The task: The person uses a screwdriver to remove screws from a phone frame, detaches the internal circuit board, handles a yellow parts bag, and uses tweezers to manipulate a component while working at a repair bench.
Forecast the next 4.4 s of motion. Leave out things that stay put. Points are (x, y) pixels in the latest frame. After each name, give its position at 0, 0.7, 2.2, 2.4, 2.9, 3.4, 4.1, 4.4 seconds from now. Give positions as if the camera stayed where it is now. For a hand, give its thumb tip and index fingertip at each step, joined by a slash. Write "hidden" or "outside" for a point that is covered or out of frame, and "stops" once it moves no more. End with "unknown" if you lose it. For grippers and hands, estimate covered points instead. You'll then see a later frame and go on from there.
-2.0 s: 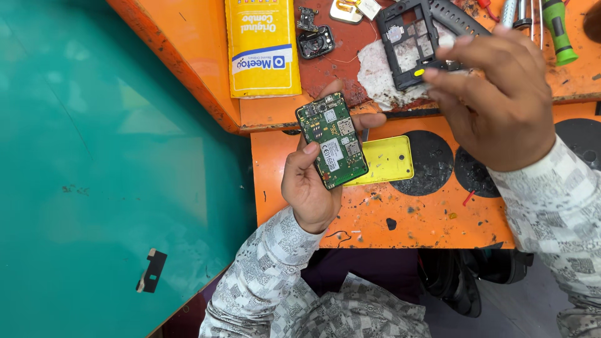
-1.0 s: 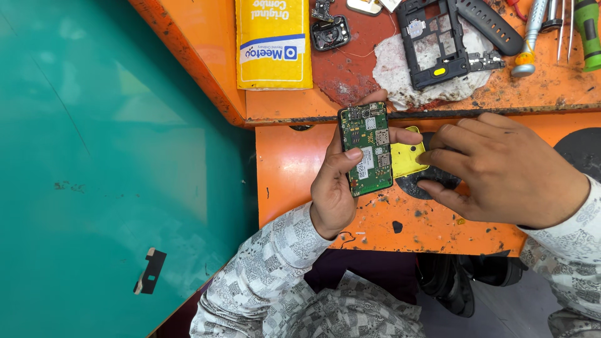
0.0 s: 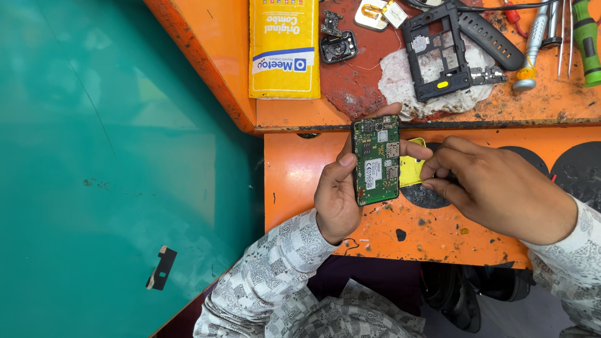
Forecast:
opened phone with green circuit board: (377, 160) (378, 160) (381, 165) (383, 165) (385, 168) (385, 170) (390, 171) (391, 171)
tiny dark phone component: hidden hidden (441, 177) (442, 177) (443, 188) (448, 197) hidden hidden
left hand: (350, 151)/(393, 113) (352, 149)/(394, 113) (355, 163)/(405, 116) (357, 165)/(406, 118) (359, 170)/(410, 120) (356, 171)/(411, 123) (361, 172)/(416, 125) (364, 172)/(418, 125)
right hand: (429, 191)/(433, 176) (450, 203)/(421, 181) (459, 176)/(459, 153) (460, 175)/(463, 155) (461, 185)/(467, 168) (462, 191)/(472, 173) (477, 219)/(485, 192) (481, 228)/(491, 200)

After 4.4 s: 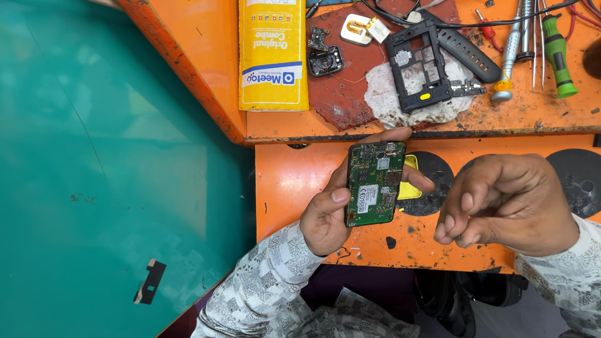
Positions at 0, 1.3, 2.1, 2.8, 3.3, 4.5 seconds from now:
left hand: (348, 186)/(400, 138) (405, 201)/(394, 153) (402, 202)/(389, 151) stops
right hand: (465, 236)/(473, 208) (432, 200)/(450, 190) (419, 202)/(454, 191) (424, 210)/(454, 186) (423, 211)/(457, 191) (422, 216)/(455, 192)

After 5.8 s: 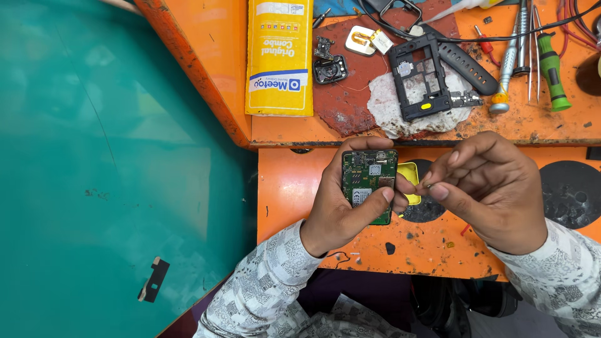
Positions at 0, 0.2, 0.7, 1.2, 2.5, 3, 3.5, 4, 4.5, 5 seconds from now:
opened phone with green circuit board: (369, 185) (370, 185) (373, 186) (375, 187) (384, 187) (380, 192) stops
yellow Meetoo parts bag: (280, 55) (280, 55) (280, 55) (280, 55) (280, 55) (281, 49) (288, 31) (343, 57) (460, 165) (455, 188)
tiny dark phone component: (427, 186) (430, 185) (440, 177) (438, 173) hidden hidden hidden hidden hidden hidden
left hand: (389, 188)/(386, 146) (384, 188)/(386, 146) (347, 173)/(384, 153) (351, 188)/(388, 152) (393, 189)/(391, 164) (290, 117)/(295, 88) (270, 52)/(274, 31) (286, 99)/(281, 110) (419, 211)/(404, 222) (455, 282)/(422, 247)
right hand: (438, 186)/(453, 164) (442, 187)/(454, 165) (449, 181)/(462, 160) (444, 179)/(441, 166) (461, 148)/(461, 144) (414, 174)/(417, 161) (494, 116)/(498, 112) (501, 111)/(496, 105) (581, 152)/(484, 89) (516, 142)/(439, 112)

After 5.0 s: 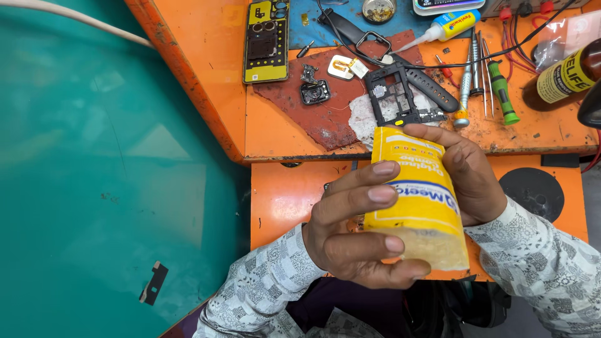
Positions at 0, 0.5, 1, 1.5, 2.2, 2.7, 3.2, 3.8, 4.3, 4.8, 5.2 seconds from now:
yellow Meetoo parts bag: (416, 190) (412, 169) (432, 154) (434, 156) (460, 137) (461, 142) (458, 147) (455, 150) (455, 143) (458, 148) (458, 156)
small blue circuit board: hidden hidden hidden hidden (404, 208) (402, 205) (400, 203) (392, 188) (321, 106) (331, 115) (339, 146)
left hand: (426, 272)/(392, 239) (389, 215)/(390, 206) (367, 172)/(373, 158) (374, 166)/(372, 154) (366, 213)/(366, 211) (364, 211)/(367, 218) (358, 205)/(370, 219) (350, 203)/(350, 198) (305, 128)/(302, 131) (314, 140)/(310, 139) (320, 167)/(310, 163)
right hand: (465, 151)/(406, 133) (470, 142)/(432, 117) (483, 148)/(471, 93) (484, 138)/(460, 119) (529, 114)/(491, 102) (530, 115)/(486, 104) (523, 118)/(481, 107) (515, 121)/(478, 107) (515, 117)/(478, 106) stops

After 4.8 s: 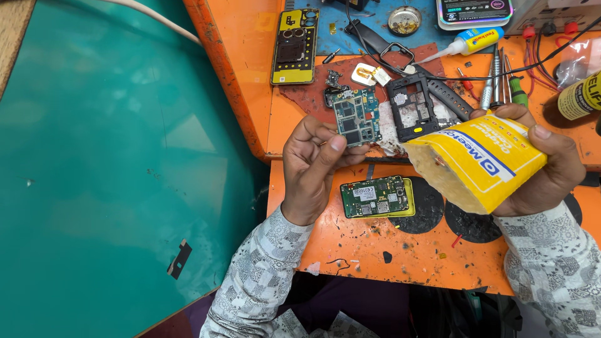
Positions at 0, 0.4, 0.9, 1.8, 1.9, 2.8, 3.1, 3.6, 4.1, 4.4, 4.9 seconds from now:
yellow Meetoo parts bag: (477, 160) (476, 167) (477, 171) (486, 176) (484, 181) (498, 239) (494, 246) (490, 251) (483, 253) (483, 258) (475, 260)
small blue circuit board: (357, 117) (364, 146) (367, 160) (371, 153) (370, 150) (394, 154) (395, 156) (396, 157) (396, 159) stops
left hand: (338, 140)/(335, 139) (343, 165)/(334, 160) (345, 175)/(334, 165) (348, 166)/(337, 158) (352, 165)/(342, 155) (388, 186)/(389, 165) (387, 186)/(389, 166) (386, 185)/(389, 164) (389, 191)/(390, 170) (389, 191)/(391, 171) (392, 195)/(392, 175)
right hand: (539, 128)/(498, 117) (535, 128)/(497, 122) (532, 128)/(497, 120) (540, 135)/(501, 129) (529, 136)/(493, 126) (491, 183)/(437, 160) (491, 185)/(432, 161) (492, 188)/(429, 162) (496, 191)/(430, 163) (495, 195)/(431, 169) (493, 199)/(425, 166)

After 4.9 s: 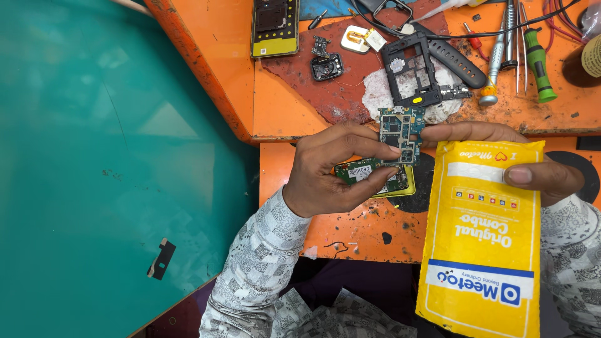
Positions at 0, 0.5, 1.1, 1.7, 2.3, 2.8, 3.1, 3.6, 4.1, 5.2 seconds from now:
yellow Meetoo parts bag: (482, 238) (477, 240) (471, 245) (469, 215) (481, 154) (476, 157) (453, 134) (363, 148) (299, 104) (247, 223)
small blue circuit board: (401, 136) (399, 136) (392, 142) (380, 134) (394, 202) hidden hidden hidden hidden hidden
left hand: (392, 173)/(392, 152) (390, 172)/(389, 154) (396, 174)/(385, 154) (384, 172)/(374, 154) (371, 229)/(378, 209) (414, 214)/(414, 181) (398, 150)/(384, 116) (321, 121)/(312, 98) (275, 311)/(229, 248) outside
right hand: (506, 172)/(429, 136) (506, 178)/(432, 138) (498, 188)/(426, 147) (523, 158)/(457, 117) (535, 106)/(493, 64) (515, 121)/(482, 80) (506, 137)/(489, 74) (402, 186)/(423, 103) (291, 100)/(336, 58) (489, 150)/(491, 147)

